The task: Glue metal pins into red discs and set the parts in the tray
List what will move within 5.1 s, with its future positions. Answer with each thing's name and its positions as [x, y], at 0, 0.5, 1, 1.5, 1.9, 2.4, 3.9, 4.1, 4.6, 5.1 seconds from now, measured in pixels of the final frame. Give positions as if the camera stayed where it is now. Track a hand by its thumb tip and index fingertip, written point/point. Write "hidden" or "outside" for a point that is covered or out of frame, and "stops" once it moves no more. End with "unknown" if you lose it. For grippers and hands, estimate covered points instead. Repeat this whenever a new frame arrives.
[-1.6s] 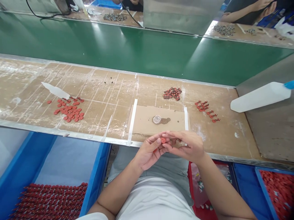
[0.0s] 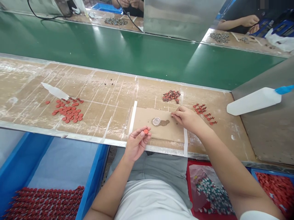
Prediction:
red disc: [146, 131] [147, 131] [147, 130] [146, 131] [146, 130] [146, 130] [154, 135] stops
red and metal pin: [173, 114] [172, 116] [172, 114] [160, 117] [159, 117] [157, 118] [161, 134] [160, 134] stops
left hand: [144, 132]/[145, 127] [147, 133]/[146, 127] [146, 133]/[146, 127] [145, 132]/[145, 127] [145, 132]/[145, 127] [146, 133]/[145, 127] [153, 137]/[154, 132] stops
right hand: [173, 115]/[172, 116] [173, 117]/[171, 116] [172, 116]/[171, 113] [161, 118]/[161, 115] [160, 119]/[159, 115] [159, 120]/[157, 117] [160, 139]/[164, 132] [161, 139]/[164, 133] stops

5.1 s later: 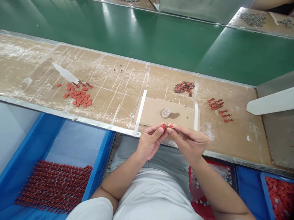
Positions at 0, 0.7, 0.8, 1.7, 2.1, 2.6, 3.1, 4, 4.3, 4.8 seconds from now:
red and metal pin: [170, 126] [168, 127] [168, 127] [172, 128] [173, 129] [173, 130] [172, 130] [172, 129] [173, 129] [175, 130]
left hand: [163, 128]/[163, 124] [162, 129]/[162, 125] [163, 129]/[162, 125] [167, 133]/[165, 125] [168, 134]/[165, 127] [169, 137]/[166, 128] [169, 136]/[165, 127] [167, 133]/[163, 131] [168, 133]/[164, 131] [170, 135]/[166, 132]

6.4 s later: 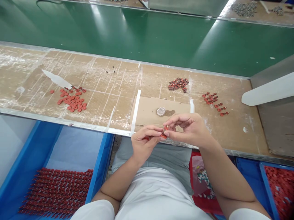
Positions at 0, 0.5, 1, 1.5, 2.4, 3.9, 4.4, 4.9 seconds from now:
red disc: [164, 136] [166, 140] [167, 143] [168, 140] [171, 144] [169, 148] [170, 148] [171, 150]
red and metal pin: [166, 130] [167, 132] [169, 135] [170, 133] [173, 136] [170, 139] stops
left hand: [165, 138]/[161, 135] [163, 141]/[164, 139] [163, 143]/[165, 141] [167, 141]/[164, 135] [168, 143]/[166, 143] [167, 147]/[163, 146] [167, 148]/[164, 146] [168, 151]/[167, 147]
right hand: [165, 134]/[164, 127] [169, 137]/[165, 128] [168, 139]/[167, 134] [168, 137]/[167, 130] [169, 140]/[168, 132] [170, 145]/[166, 136] [171, 144]/[169, 138] [168, 145]/[171, 139]

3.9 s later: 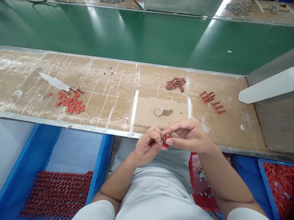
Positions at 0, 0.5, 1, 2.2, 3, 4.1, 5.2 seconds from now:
red disc: [164, 147] [165, 147] [167, 149] [175, 130] [228, 118] [223, 118] [223, 118]
red and metal pin: [166, 138] [166, 139] [166, 140] [181, 127] [235, 118] [228, 117] [228, 117]
red disc: hidden hidden hidden hidden [146, 133] [165, 137] [177, 135]
left hand: [164, 147]/[160, 146] [165, 147]/[162, 145] [166, 150]/[165, 146] [151, 132]/[150, 125] [147, 122]/[147, 123] [167, 126]/[173, 124] [177, 136]/[178, 130]
right hand: [167, 144]/[163, 135] [168, 143]/[166, 138] [165, 144]/[168, 139] [177, 129]/[178, 124] [225, 117]/[230, 114] [166, 143]/[166, 137] [182, 143]/[183, 138]

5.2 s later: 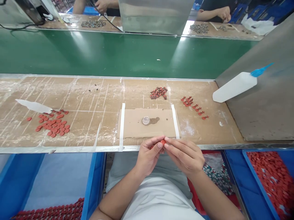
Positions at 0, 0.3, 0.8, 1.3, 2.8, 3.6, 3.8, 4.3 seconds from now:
red disc: [163, 142] [162, 143] [155, 143] [138, 134] [127, 126] [130, 124] stops
red and metal pin: hidden hidden hidden hidden [158, 102] [148, 115] [147, 115] [146, 117]
left hand: [162, 144]/[163, 137] [162, 144]/[163, 138] [153, 142]/[155, 138] [136, 134]/[136, 128] [126, 128]/[125, 122] [129, 126]/[130, 121] stops
right hand: [168, 149]/[166, 146] [167, 147]/[164, 145] [161, 144]/[157, 144] [167, 107]/[166, 104] [159, 106]/[160, 103] [149, 116]/[148, 113] [148, 116]/[148, 114] [147, 117]/[146, 115]

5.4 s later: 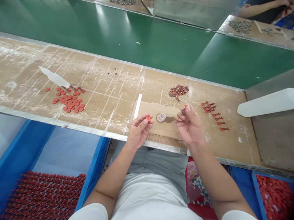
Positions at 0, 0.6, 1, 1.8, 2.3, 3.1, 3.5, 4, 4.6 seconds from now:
red disc: [148, 119] [148, 118] [148, 118] [147, 119] [148, 121] [163, 135] stops
red and metal pin: [184, 108] [179, 111] [167, 112] [165, 113] [180, 112] [176, 132] [175, 130] [172, 133] [171, 133]
left hand: [148, 120]/[147, 115] [148, 120]/[147, 115] [148, 120]/[147, 114] [147, 121]/[147, 115] [148, 123]/[147, 117] [164, 139]/[160, 130] [167, 141]/[161, 131] stops
right hand: [186, 108]/[181, 107] [180, 113]/[181, 108] [167, 114]/[167, 110] [165, 115]/[165, 111] [182, 111]/[180, 111] [176, 137]/[181, 130] [177, 132]/[177, 128] [171, 138]/[177, 131] [169, 139]/[176, 133]

